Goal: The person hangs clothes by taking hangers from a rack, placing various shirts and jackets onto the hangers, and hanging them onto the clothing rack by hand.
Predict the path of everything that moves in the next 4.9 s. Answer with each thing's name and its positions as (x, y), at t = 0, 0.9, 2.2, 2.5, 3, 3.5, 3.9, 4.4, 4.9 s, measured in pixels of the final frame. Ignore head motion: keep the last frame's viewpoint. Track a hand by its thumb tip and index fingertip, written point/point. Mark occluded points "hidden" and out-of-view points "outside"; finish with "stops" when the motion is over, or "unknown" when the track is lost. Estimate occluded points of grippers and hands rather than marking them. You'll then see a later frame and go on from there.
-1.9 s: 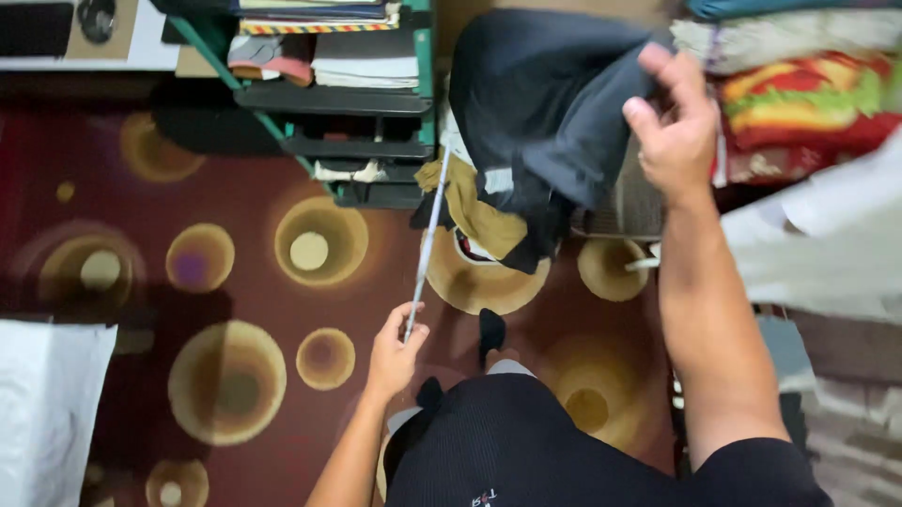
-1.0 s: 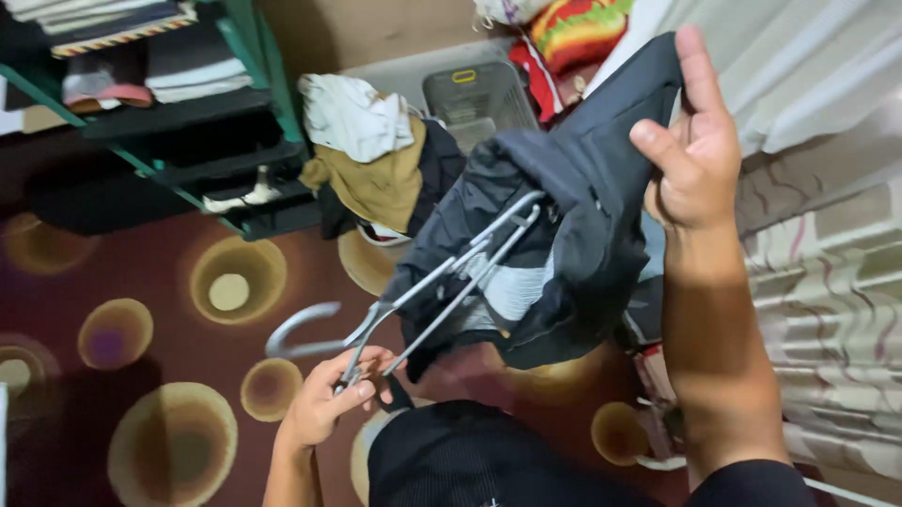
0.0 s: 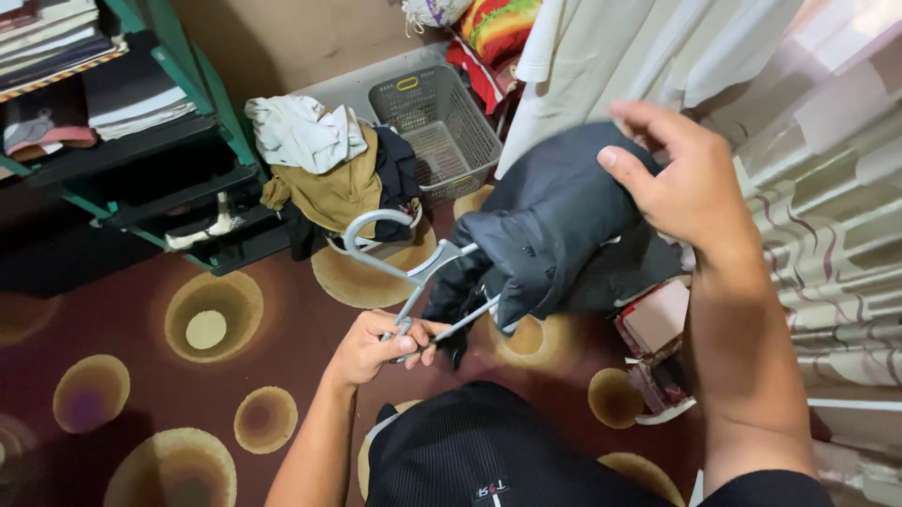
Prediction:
black vest: (557, 225) (544, 289) (523, 268) (493, 243) (490, 243) (492, 262) (488, 272) (474, 271) (471, 247)
grey plastic hanger: (448, 275) (457, 274) (486, 184) (490, 196) (493, 154) (461, 203) (449, 209) (442, 207) (427, 210)
left hand: (413, 340)/(422, 349) (404, 325)/(414, 331) (345, 216)/(345, 216) (322, 164)/(306, 164) (423, 217)/(404, 206) (464, 233)/(436, 174) (458, 215)/(431, 182) (450, 212)/(421, 183) (467, 239)/(409, 193)
right hand: (600, 162)/(613, 108) (531, 273)/(533, 236) (563, 222)/(567, 188) (567, 229)/(569, 188) (539, 204)/(565, 165) (524, 236)/(540, 195) (540, 222)/(532, 196) (534, 221)/(542, 204) (498, 230)/(507, 217)

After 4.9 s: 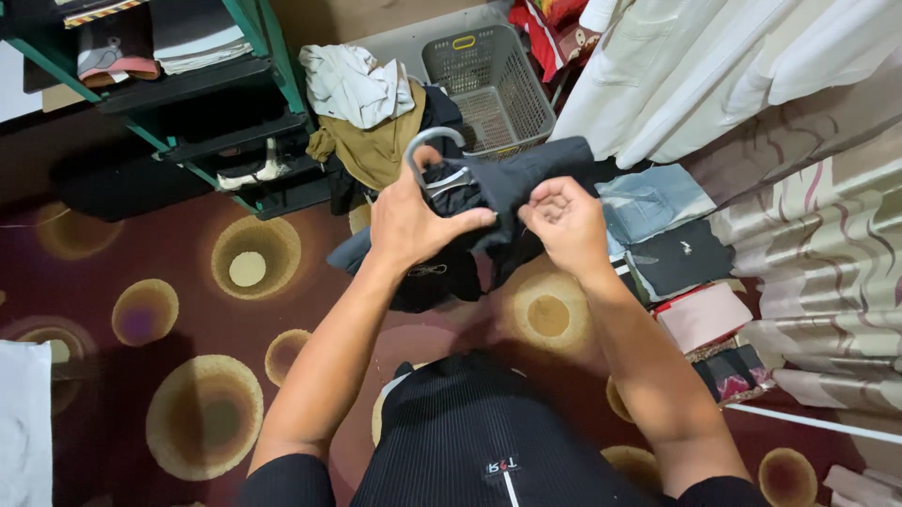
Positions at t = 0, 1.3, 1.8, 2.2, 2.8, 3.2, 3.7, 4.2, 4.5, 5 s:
black vest: (490, 225) (468, 249) (468, 247) (469, 253) (473, 260) (528, 253) (642, 252) (700, 180) (700, 98) outside
grey plastic hanger: (448, 180) (439, 191) (442, 192) (446, 195) (485, 193) (537, 193) (630, 200) (686, 146) (720, 89) outside
left hand: (486, 217)/(433, 159) (458, 218)/(433, 176) (459, 219)/(434, 179) (460, 221)/(439, 181) (472, 237)/(477, 170) (499, 206)/(498, 183) (635, 193)/(630, 185) (707, 115)/(708, 106) (653, 81)/(667, 32) outside
right hand: (522, 210)/(534, 198) (482, 244)/(498, 217) (499, 238)/(505, 224) (502, 240)/(496, 234) (510, 216)/(523, 192) (559, 218)/(579, 198) (673, 224)/(691, 212) (710, 175)/(731, 156) (747, 117)/(775, 107) (846, 43)/(882, 11)

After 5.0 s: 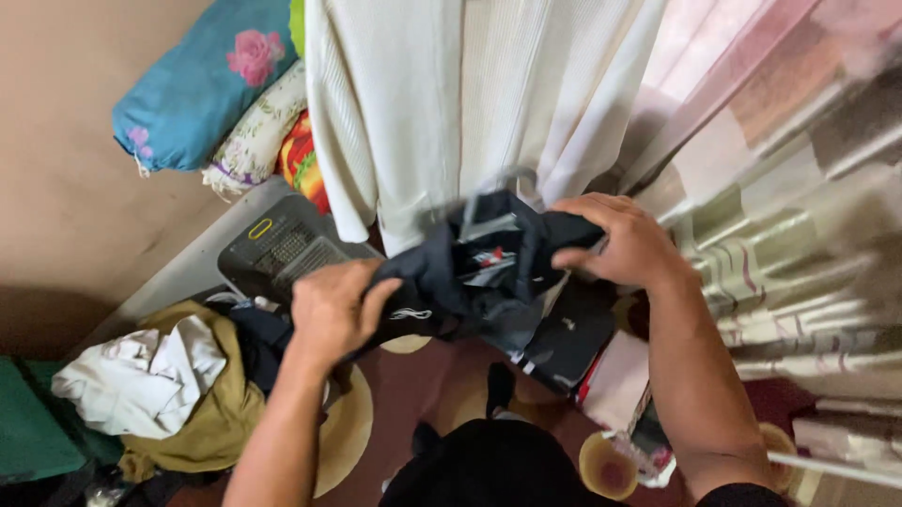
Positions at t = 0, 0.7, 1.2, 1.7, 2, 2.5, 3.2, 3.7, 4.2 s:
black vest: (479, 282) (591, 35) (548, 32) (521, 54) stops
grey plastic hanger: (490, 225) outside outside outside stops
left hand: (397, 282)/(382, 265) outside outside (499, 122)/(488, 73) (502, 289)/(503, 265) (471, 268)/(451, 248) (478, 204)/(450, 172) (489, 202)/(467, 165) (519, 48)/outside
right hand: (553, 256)/(562, 209) outside outside (574, 75)/(616, 9) (525, 260)/(515, 244) (511, 217)/(508, 200) (536, 164)/(563, 118) (552, 163)/(560, 133) (529, 44)/outside

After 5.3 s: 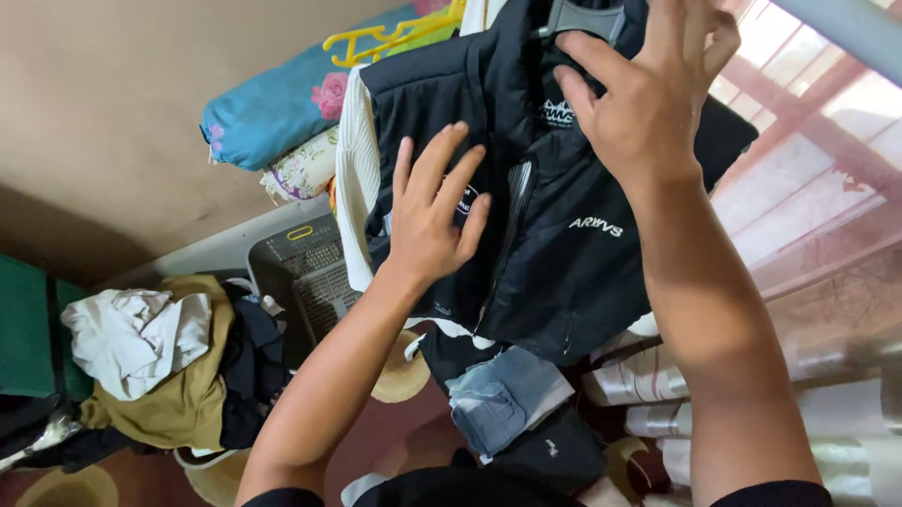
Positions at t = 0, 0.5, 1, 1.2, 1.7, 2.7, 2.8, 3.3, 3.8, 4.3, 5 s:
black vest: (536, 190) (536, 190) (536, 190) (536, 190) (532, 189) (490, 195) stops
left hand: (481, 198)/(479, 150) (472, 202)/(469, 160) (472, 195)/(466, 155) (458, 180)/(445, 133) (481, 137)/(467, 61) (482, 155)/(469, 86) (422, 167)/(389, 115) (432, 328)/(448, 285) (437, 376)/(461, 343) outside outside
right hand: (571, 76)/(574, 49) (576, 62)/(588, 63) (534, 268)/(534, 259) (622, 196)/(638, 191) (606, 150)/(696, 77) (602, 180)/(664, 100) (616, 205)/(725, 142) (516, 342)/(539, 307) (469, 383)/(498, 355) outside outside

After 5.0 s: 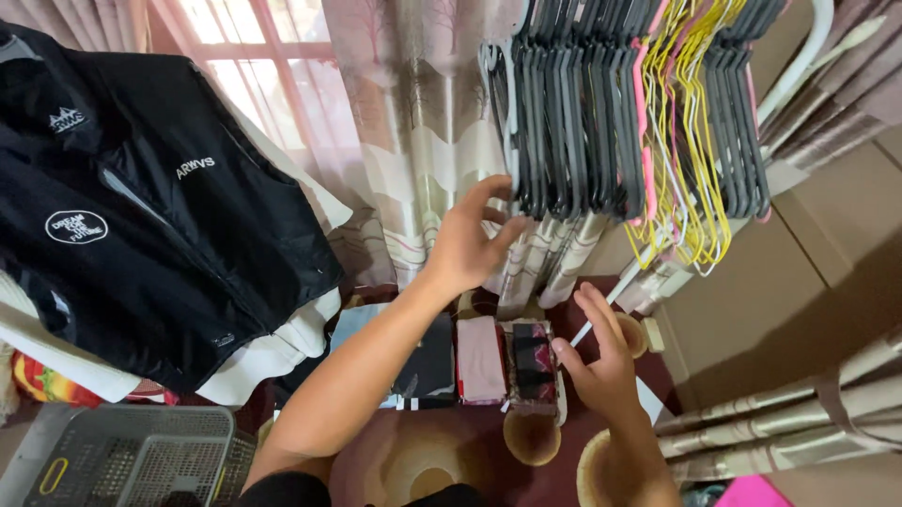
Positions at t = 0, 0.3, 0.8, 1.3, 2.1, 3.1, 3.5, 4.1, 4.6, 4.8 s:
grey plastic hanger: (503, 113) (482, 128) (336, 211) outside outside outside outside outside hidden hidden
left hand: (520, 225)/(503, 178) (454, 197)/(454, 184) (349, 293)/(357, 290) outside outside outside outside outside outside outside
right hand: (557, 345)/(579, 297) (559, 346)/(569, 302) (480, 354)/(469, 320) (321, 449)/(310, 435) outside outside outside outside outside outside

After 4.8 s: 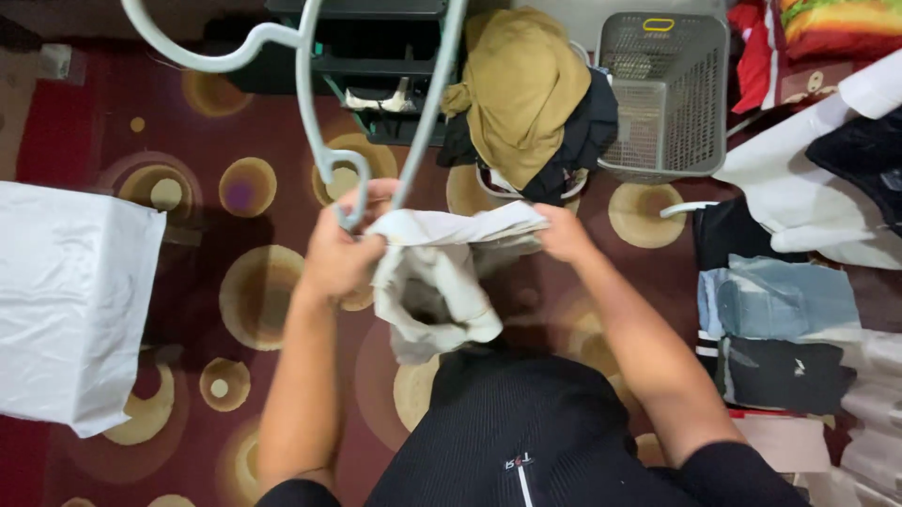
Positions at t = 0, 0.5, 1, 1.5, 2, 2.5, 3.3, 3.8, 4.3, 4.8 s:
grey plastic hanger: (369, 63) (489, 215) (556, 255) (555, 373) (602, 409) (633, 443) (673, 481) outside outside outside
white garment: (448, 268) (600, 342) (715, 382) (710, 465) (647, 493) outside outside outside (710, 472) (661, 412)
left hand: (385, 241)/(400, 195) (435, 319)/(449, 294) (481, 360)/(487, 346) (455, 400)/(462, 383) (501, 413)/(505, 400) (541, 447)/(547, 443) (577, 483)/(589, 474) (660, 421)/(732, 418) (657, 353)/(657, 337) (672, 421)/(655, 404)
right hand: (537, 231)/(524, 216) (687, 295)/(656, 295) (803, 345)/(756, 331) (852, 445)/(841, 401) (733, 492)/(741, 461) outside outside outside outside (760, 484)/(783, 435)

